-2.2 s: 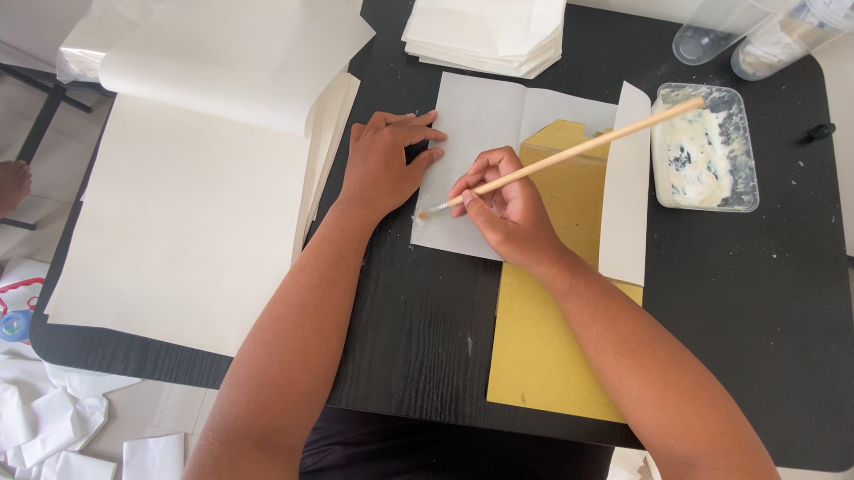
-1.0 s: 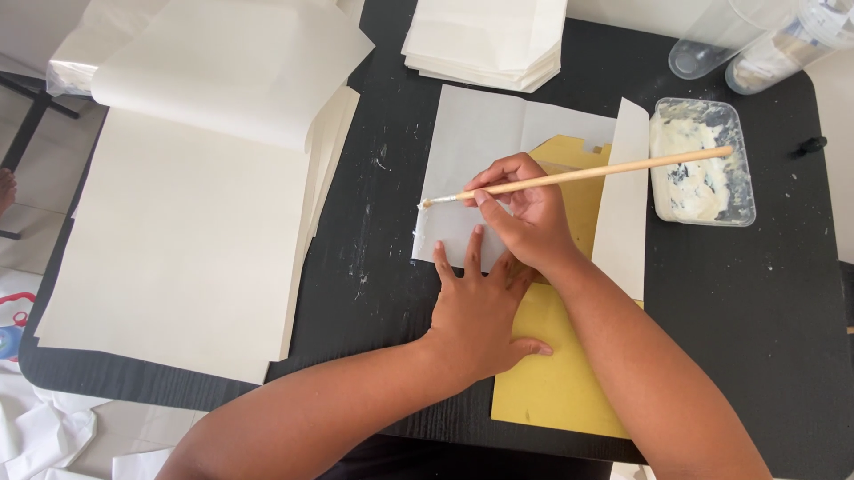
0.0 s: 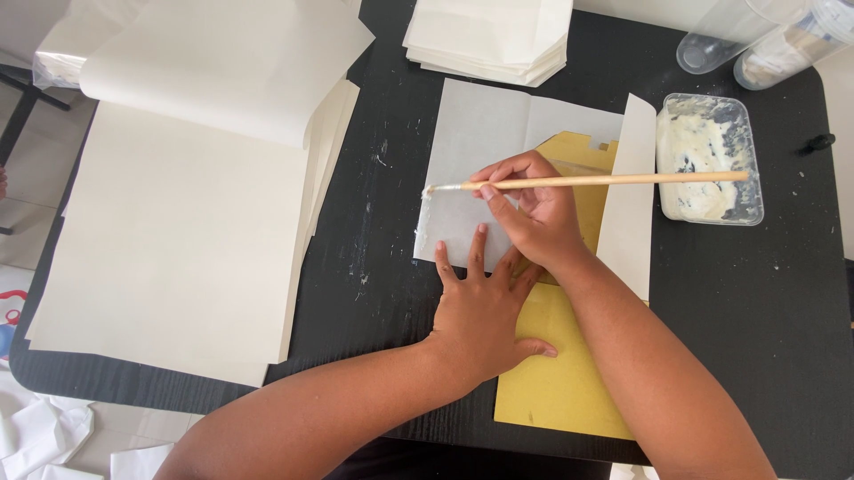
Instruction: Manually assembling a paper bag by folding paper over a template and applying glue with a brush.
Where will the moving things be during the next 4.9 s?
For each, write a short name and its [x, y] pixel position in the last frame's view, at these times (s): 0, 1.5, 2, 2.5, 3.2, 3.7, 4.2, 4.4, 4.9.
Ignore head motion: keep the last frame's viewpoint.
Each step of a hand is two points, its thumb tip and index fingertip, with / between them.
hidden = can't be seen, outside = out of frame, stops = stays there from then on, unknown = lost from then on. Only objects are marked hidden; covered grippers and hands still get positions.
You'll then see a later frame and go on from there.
wooden-handled glue brush: [587, 180] [584, 157] [580, 163] [576, 183] [606, 140] [600, 136] [519, 72] [518, 70] [544, 64]
left hand: [556, 353]/[537, 262] [550, 341]/[521, 252] [550, 340]/[521, 252] [550, 342]/[522, 252] [542, 329]/[521, 242] [540, 328]/[523, 239] [538, 326]/[521, 243] [542, 321]/[522, 237] [543, 321]/[522, 235]
right hand: [483, 188]/[494, 184] [480, 183]/[491, 179] [480, 179]/[490, 177] [482, 175]/[484, 172] [526, 145]/[530, 144] [544, 135]/[540, 146] [472, 101]/[474, 106] [469, 108]/[477, 114] [479, 104]/[485, 112]

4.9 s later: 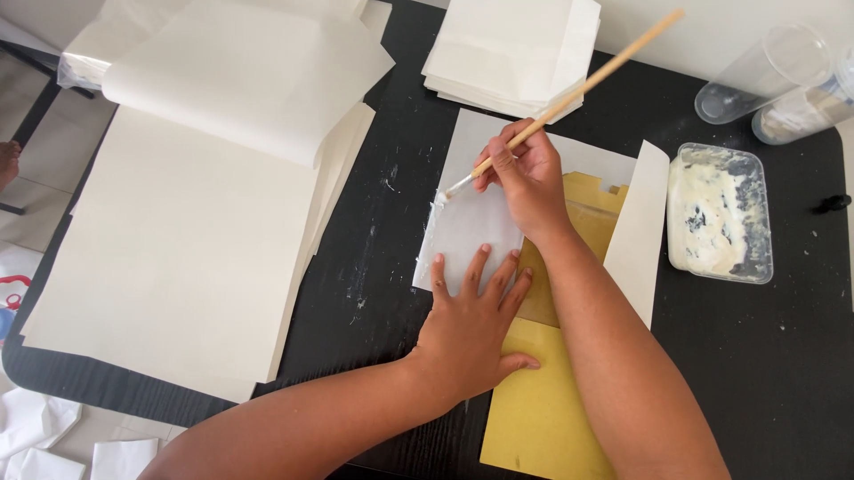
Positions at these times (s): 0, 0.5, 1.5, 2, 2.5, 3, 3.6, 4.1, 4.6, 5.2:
wooden-handled glue brush: [560, 107] [559, 107] [604, 107] [600, 117] [599, 124] [597, 128] [603, 145] [584, 131] [588, 137] [599, 125]
right hand: [492, 140]/[497, 147] [487, 147]/[494, 152] [505, 138]/[509, 132] [506, 142]/[510, 134] [500, 144]/[502, 132] [499, 148]/[502, 149] [511, 138]/[517, 129] [482, 163]/[488, 167] [476, 161]/[484, 163] [504, 140]/[520, 136]

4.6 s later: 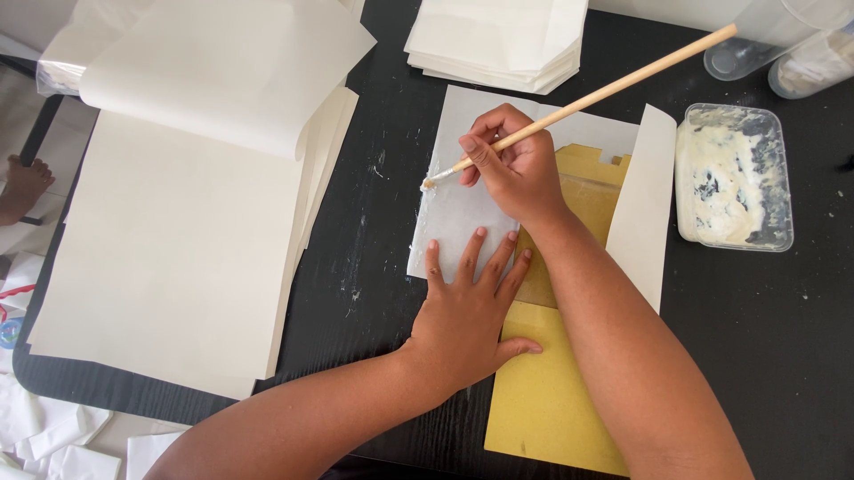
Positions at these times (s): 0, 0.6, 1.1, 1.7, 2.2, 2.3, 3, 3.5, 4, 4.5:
wooden-handled glue brush: [579, 105] [591, 91] [596, 94] [593, 76] [590, 95] [597, 104] [582, 89] [566, 86] [599, 98] [598, 93]
right hand: [460, 140]/[470, 142] [489, 116]/[507, 110] [494, 108]/[499, 113] [483, 112]/[494, 118] [477, 123]/[485, 124] [484, 115]/[489, 118] [486, 121]/[496, 112] [480, 122]/[486, 121] [497, 106]/[498, 93] [501, 103]/[507, 87]

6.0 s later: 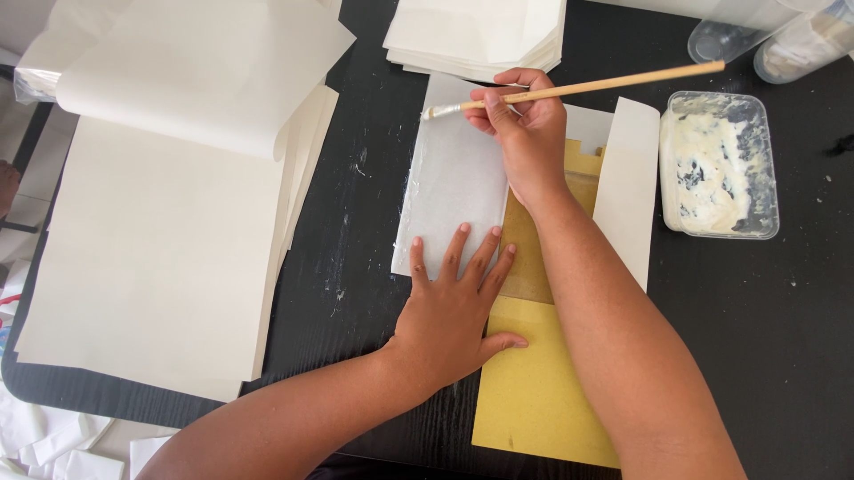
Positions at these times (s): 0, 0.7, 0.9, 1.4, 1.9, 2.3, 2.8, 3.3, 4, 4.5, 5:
wooden-handled glue brush: [574, 89] [567, 67] [579, 93] [572, 100] [553, 82] [639, 51] outside outside outside outside [591, 37]
right hand: [488, 91]/[496, 84] [479, 91]/[494, 94] [488, 87]/[488, 83] [484, 91]/[484, 85] [484, 102]/[479, 99] [548, 61]/[535, 64] [823, 186]/[835, 180] [776, 177]/[777, 180] [811, 176]/[815, 181] [754, 182]/[772, 179] [486, 78]/[493, 67]

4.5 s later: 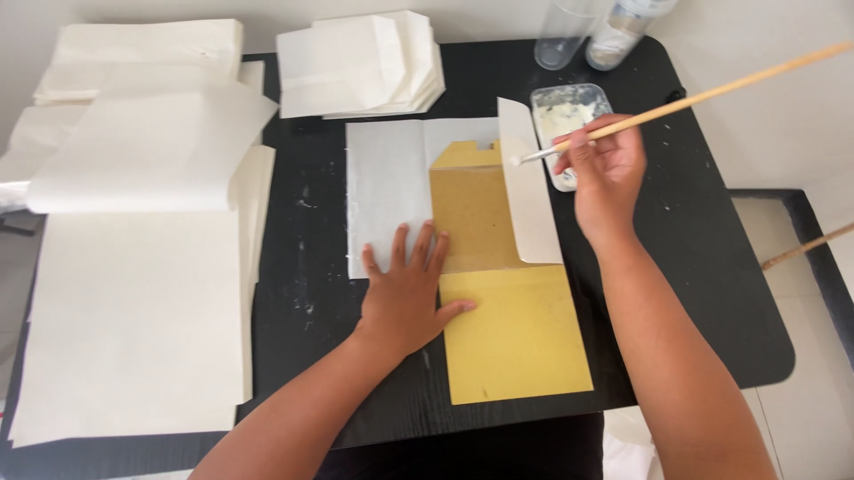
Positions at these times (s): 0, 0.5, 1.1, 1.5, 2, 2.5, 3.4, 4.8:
wooden-handled glue brush: [683, 103] [445, 63] [441, 87] [440, 81] [439, 78] [438, 77] [442, 86] [347, 177]
right hand: [577, 131]/[591, 127] [380, 107]/[383, 99] [379, 114]/[386, 118] [380, 112]/[385, 113] [378, 113]/[382, 115] [376, 111]/[378, 114] [379, 111]/[384, 116] [323, 161]/[282, 128]

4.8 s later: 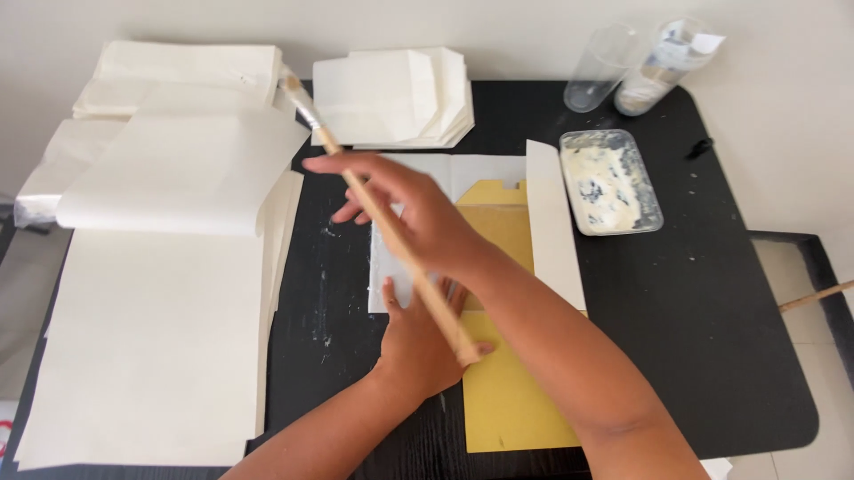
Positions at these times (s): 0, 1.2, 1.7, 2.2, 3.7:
wooden-handled glue brush: [380, 220] [590, 167] [607, 184] stops
creased white paper sheet with side flap: [437, 224] [437, 224] [441, 229] [437, 238] [432, 259]
left hand: [490, 344]/[466, 271] [480, 346]/[468, 272] [482, 345]/[466, 273] [475, 335]/[455, 273] [461, 226]/[438, 186]
right hand: [359, 204]/[322, 170] [599, 162]/[608, 141] [536, 241]/[533, 216] [500, 252]/[511, 216] [517, 245]/[538, 204]

